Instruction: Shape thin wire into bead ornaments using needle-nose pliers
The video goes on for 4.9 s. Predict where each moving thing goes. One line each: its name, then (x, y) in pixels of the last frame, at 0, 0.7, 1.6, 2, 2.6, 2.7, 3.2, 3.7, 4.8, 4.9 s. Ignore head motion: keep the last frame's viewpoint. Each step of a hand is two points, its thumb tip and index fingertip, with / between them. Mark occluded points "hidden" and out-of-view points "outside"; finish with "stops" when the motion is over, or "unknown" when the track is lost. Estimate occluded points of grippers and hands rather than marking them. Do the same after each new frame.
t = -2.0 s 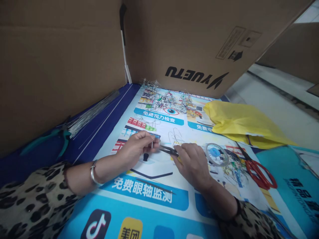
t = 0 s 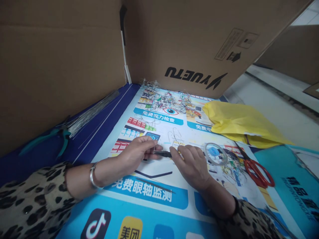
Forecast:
right hand: (175, 155)/(170, 150) (176, 155)/(170, 150) (175, 155)/(171, 150) (174, 156)/(170, 150) (175, 156)/(170, 150) (175, 156)/(170, 150) (174, 157)/(170, 151) (171, 159)/(170, 153) (169, 162)/(170, 160) (169, 163)/(170, 161)

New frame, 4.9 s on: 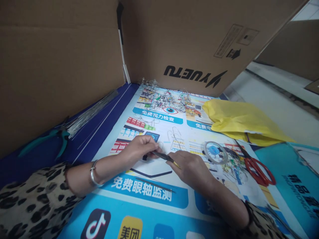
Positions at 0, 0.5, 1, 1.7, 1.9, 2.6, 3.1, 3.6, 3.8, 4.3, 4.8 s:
yellow-handled needle-nose pliers: (169, 159) (170, 160) (170, 161) (170, 155) (170, 155) (169, 154) (169, 153) (176, 148) (174, 150) (173, 152) (173, 153)
small bent wire piece: (158, 149) (159, 149) (159, 150) (159, 146) (159, 146) (157, 146) (157, 146) (158, 141) (159, 142) (160, 145) (160, 146)
right hand: (169, 162)/(170, 161) (169, 164)/(170, 165) (169, 165)/(172, 168) (170, 158)/(170, 152) (170, 158)/(169, 152) (170, 157)/(169, 151) (170, 158)/(170, 152) (174, 153)/(174, 148) (170, 155)/(170, 151) (169, 155)/(168, 155) (169, 157)/(170, 160)

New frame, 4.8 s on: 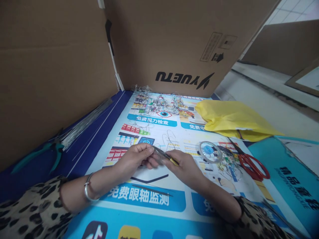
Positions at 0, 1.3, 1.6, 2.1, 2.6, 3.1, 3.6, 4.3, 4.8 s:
yellow-handled needle-nose pliers: (167, 157) (169, 148) (168, 146) (168, 150) (173, 146) (174, 145) (174, 148) (173, 149) (172, 150)
thin silver wire loop: hidden (139, 135) (153, 159) (158, 155) (161, 155) (160, 154) (158, 157) (157, 160) (158, 161)
left hand: (155, 148)/(157, 156) (139, 137)/(139, 140) (154, 151)/(152, 155) (161, 150)/(157, 150) (162, 158)/(163, 159) (159, 153)/(160, 155) (151, 150)/(156, 149) (153, 155)/(158, 153) (153, 159)/(158, 158)
right hand: (164, 160)/(165, 163) (166, 152)/(165, 149) (165, 150)/(163, 151) (163, 154)/(162, 156) (169, 150)/(167, 152) (171, 149)/(170, 152) (171, 151)/(170, 149) stops

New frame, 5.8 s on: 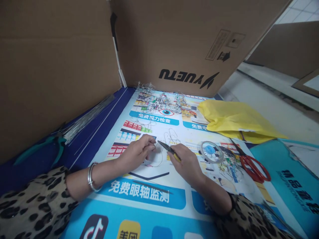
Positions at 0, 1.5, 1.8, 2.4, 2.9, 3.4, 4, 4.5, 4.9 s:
left hand: (152, 146)/(154, 145) (156, 148)/(155, 153) (157, 147)/(155, 153) (157, 150)/(154, 156) (153, 144)/(152, 151) (151, 148)/(154, 154) (154, 149)/(152, 157) stops
right hand: (170, 153)/(168, 150) (170, 153)/(168, 151) (170, 153)/(168, 150) (169, 153)/(168, 149) (172, 152)/(171, 148) (171, 154)/(169, 150) (173, 155)/(171, 151) (173, 155)/(172, 153) (172, 158)/(173, 157)

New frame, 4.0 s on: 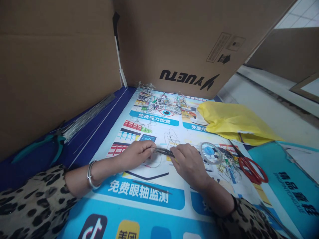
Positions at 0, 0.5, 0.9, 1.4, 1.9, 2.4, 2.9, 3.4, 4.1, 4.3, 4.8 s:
yellow-handled needle-nose pliers: (169, 153) (169, 154) (169, 155) (173, 156) (174, 160) (173, 160) (172, 160) (171, 158) (169, 154) stops
thin silver wire loop: (154, 156) (153, 158) (153, 159) (153, 158) (153, 164) (154, 164) (155, 162) (155, 160) (154, 157) stops
right hand: (173, 155)/(171, 152) (173, 156)/(171, 154) (172, 158)/(173, 158) (174, 160)/(174, 157) (173, 163)/(173, 160) (173, 164)/(173, 161) (174, 163)/(172, 160) (174, 161)/(172, 158) (172, 158)/(170, 152) stops

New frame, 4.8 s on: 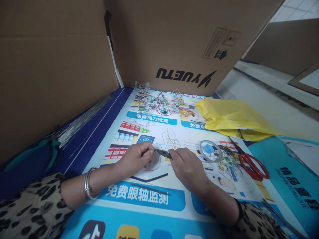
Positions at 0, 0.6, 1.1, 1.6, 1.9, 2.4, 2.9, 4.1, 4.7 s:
yellow-handled needle-nose pliers: (167, 155) (176, 158) (171, 158) stops
thin silver wire loop: (153, 158) (154, 159) (154, 161) stops
left hand: (152, 153)/(151, 157) (154, 149)/(153, 155) (155, 153)/(154, 160) (155, 154)/(154, 160) (155, 154)/(155, 161) (156, 155)/(154, 163) (157, 156)/(153, 163) (157, 156)/(153, 163) (157, 154)/(154, 161)
right hand: (173, 158)/(169, 152) (177, 160)/(173, 155) (173, 161)/(171, 157) (172, 161)/(171, 158) (172, 163)/(172, 161) (172, 163)/(173, 163) (171, 164)/(172, 163) stops

